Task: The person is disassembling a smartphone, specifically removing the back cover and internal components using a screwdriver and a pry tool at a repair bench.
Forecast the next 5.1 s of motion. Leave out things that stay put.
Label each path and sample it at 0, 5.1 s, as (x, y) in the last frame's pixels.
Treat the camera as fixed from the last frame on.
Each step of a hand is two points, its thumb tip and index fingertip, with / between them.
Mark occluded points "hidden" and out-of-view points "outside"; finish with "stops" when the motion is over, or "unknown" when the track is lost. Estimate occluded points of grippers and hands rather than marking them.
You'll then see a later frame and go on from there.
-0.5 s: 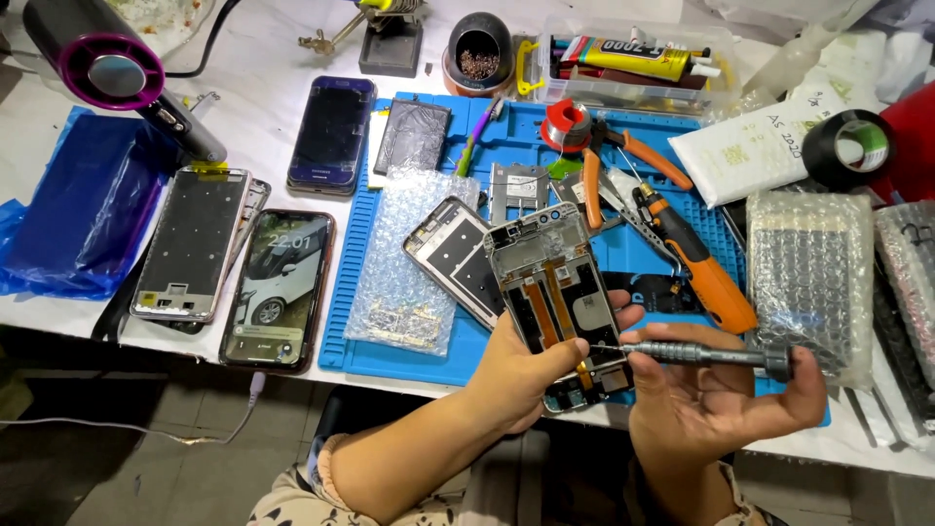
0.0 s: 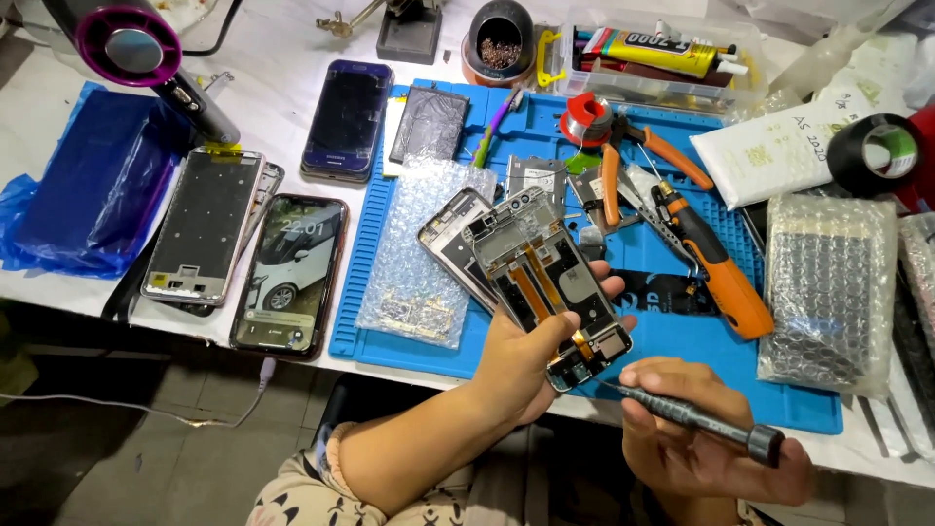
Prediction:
opened smartphone chassis with orange flex cables: (548, 289) (512, 230)
left hand: (580, 310)/(589, 266) (551, 303)/(558, 274)

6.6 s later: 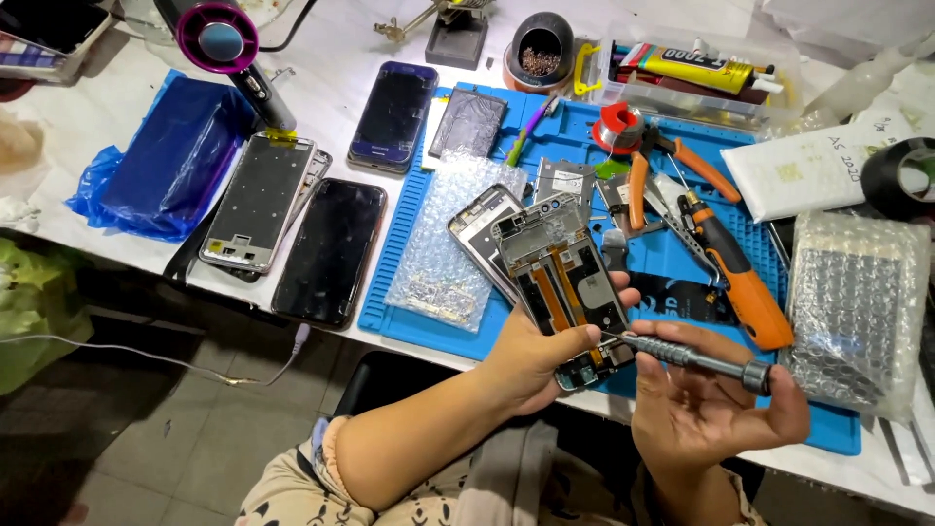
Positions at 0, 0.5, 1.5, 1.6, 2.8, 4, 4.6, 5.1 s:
opened smartphone chassis with orange flex cables: (564, 292) (564, 293) (558, 292) (554, 293) (545, 289) (556, 289) (561, 290) (562, 284)
gray precision screwdriver: (690, 358) (689, 356) (719, 406) (667, 390) (661, 356) (644, 373) (652, 369) (652, 358)
left hand: (605, 329)/(609, 275) (603, 324)/(609, 275) (587, 317)/(609, 275) (579, 314)/(602, 275) (571, 316)/(595, 271) (580, 313)/(606, 274) (600, 334)/(613, 278) (605, 339)/(605, 286)
right hand: (646, 348)/(765, 362) (647, 349)/(767, 362) (670, 388)/(647, 388) (636, 386)/(614, 381) (604, 363)/(616, 362) (601, 375)/(604, 355) (603, 375)/(601, 367) (615, 357)/(660, 310)

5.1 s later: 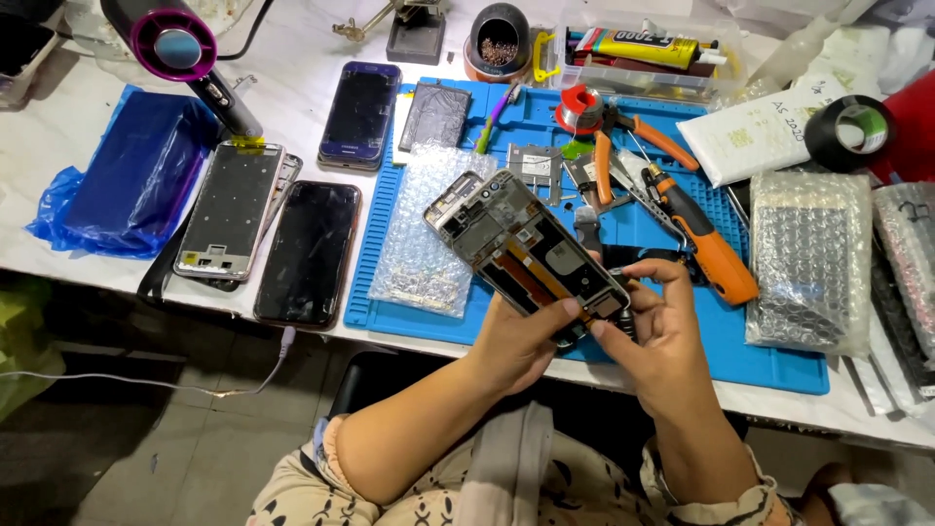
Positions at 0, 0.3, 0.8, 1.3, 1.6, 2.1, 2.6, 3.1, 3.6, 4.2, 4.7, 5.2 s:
gray precision screwdriver: (627, 320) (651, 312) (680, 283) (749, 312) (730, 374) (757, 435) (719, 423) (687, 386) (677, 375) (683, 373) (686, 367) (721, 385)
left hand: (582, 307)/(577, 257) (613, 327)/(609, 293) (594, 309)/(590, 294) (602, 323)/(599, 305) (598, 334)/(591, 315) (542, 344)/(569, 298) (597, 352)/(600, 322) (615, 345)/(617, 318) (613, 342)/(615, 311) (611, 339)/(612, 319) (612, 340)/(609, 331) (608, 341)/(608, 328)
right hand: (593, 324)/(630, 274) (627, 320)/(667, 265) (664, 304)/(684, 243) (754, 319)/(767, 305) (687, 346)/(713, 326) (717, 413)/(717, 385) (671, 405)/(689, 372) (652, 376)/(741, 392) (637, 373)/(746, 408) (646, 369)/(747, 404) (649, 359)/(746, 398) (689, 369)/(802, 404)

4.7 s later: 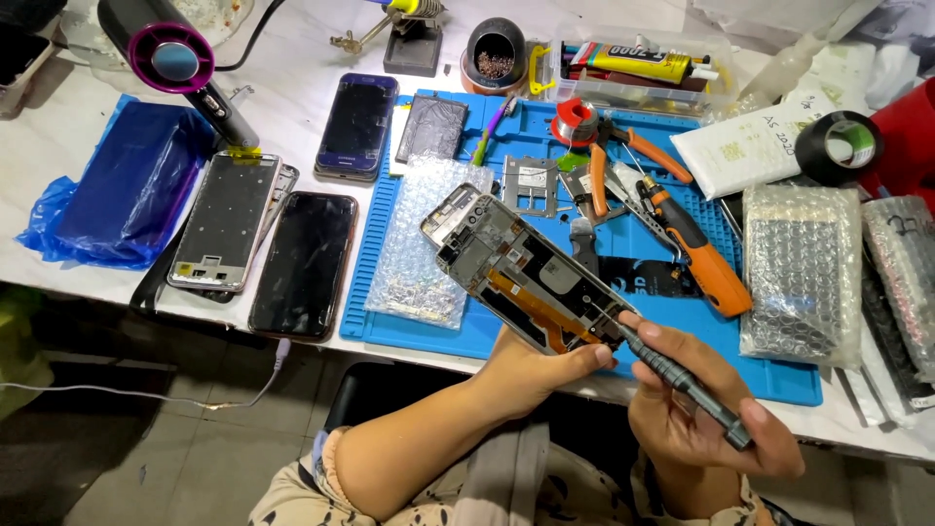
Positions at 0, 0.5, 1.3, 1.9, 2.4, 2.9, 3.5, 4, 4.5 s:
gray precision screwdriver: (679, 378) (713, 396) (700, 405) (699, 397) (712, 351) (718, 355) (718, 348) (722, 350) (720, 376)
left hand: (606, 350)/(604, 341) (602, 351)/(602, 338) (597, 343)/(597, 330) (595, 341)/(596, 340) (598, 343)/(599, 351) (599, 343)/(599, 344) (600, 341)/(601, 329) (602, 339)/(601, 315) (601, 341)/(597, 337)
right hand: (642, 371)/(737, 410) (682, 380)/(791, 416) (677, 390)/(776, 419) (667, 383)/(773, 405) (685, 348)/(788, 330) (687, 344)/(793, 336) (690, 344)/(794, 329) (688, 337)/(788, 332) (686, 359)/(803, 368)

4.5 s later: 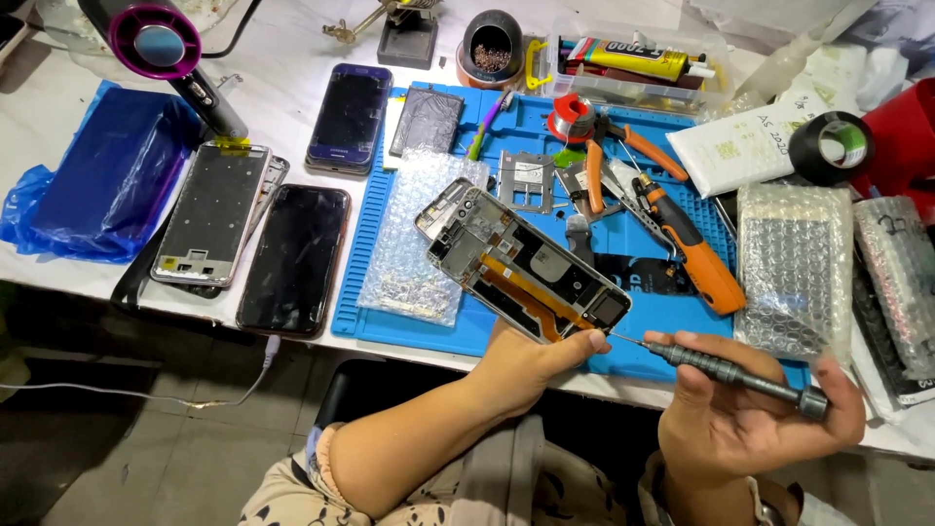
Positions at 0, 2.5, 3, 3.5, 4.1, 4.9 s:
opened smartphone chassis with orange flex cables: (529, 270) (502, 308) (499, 299) (517, 274) (524, 274) (512, 269)
gray precision screwdriver: (726, 373) (633, 349) (626, 348) (633, 343) (625, 336) (646, 355)
left hand: (602, 337)/(598, 333) (497, 330)/(568, 315) (582, 330)/(586, 315) (596, 333)/(593, 303) (599, 336)/(601, 306) (582, 314)/(581, 311)
right hand: (692, 356)/(811, 365) (629, 367)/(644, 355) (622, 365)/(632, 348) (636, 360)/(639, 333) (625, 350)/(628, 326) (656, 375)/(652, 345)

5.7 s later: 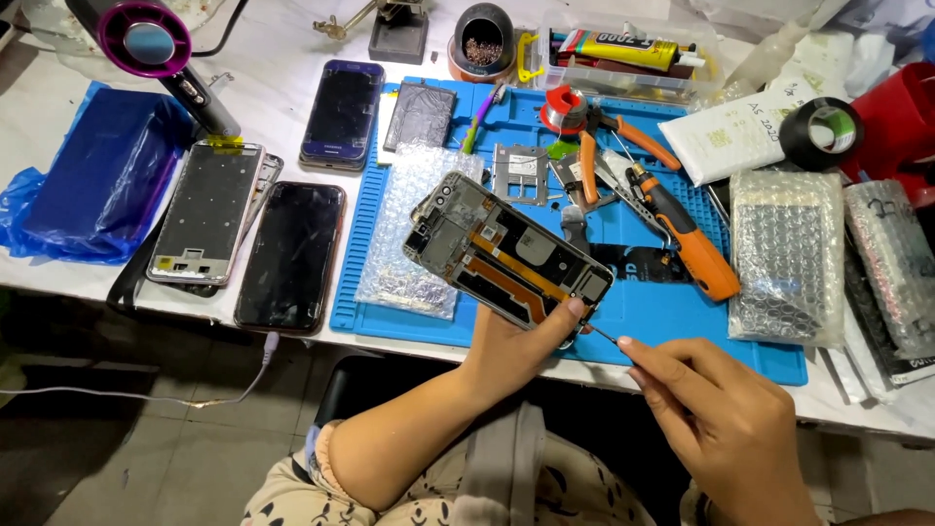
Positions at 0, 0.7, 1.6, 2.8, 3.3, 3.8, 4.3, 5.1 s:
opened smartphone chassis with orange flex cables: (507, 257) (508, 271) (511, 277) (505, 261) (505, 263) (507, 266) (516, 275) (508, 269)
left hand: (577, 302)/(574, 293) (582, 308)/(579, 301) (583, 310)/(577, 318) (577, 303)/(573, 298) (576, 303)/(575, 304) (579, 304)/(575, 306) stops
right hand: (644, 371)/(625, 338) (646, 371)/(625, 337) (642, 365)/(622, 340) (646, 352)/(621, 340) (643, 354)/(624, 342) (636, 354)/(621, 344) (634, 359)/(643, 363) (642, 357)/(632, 355)

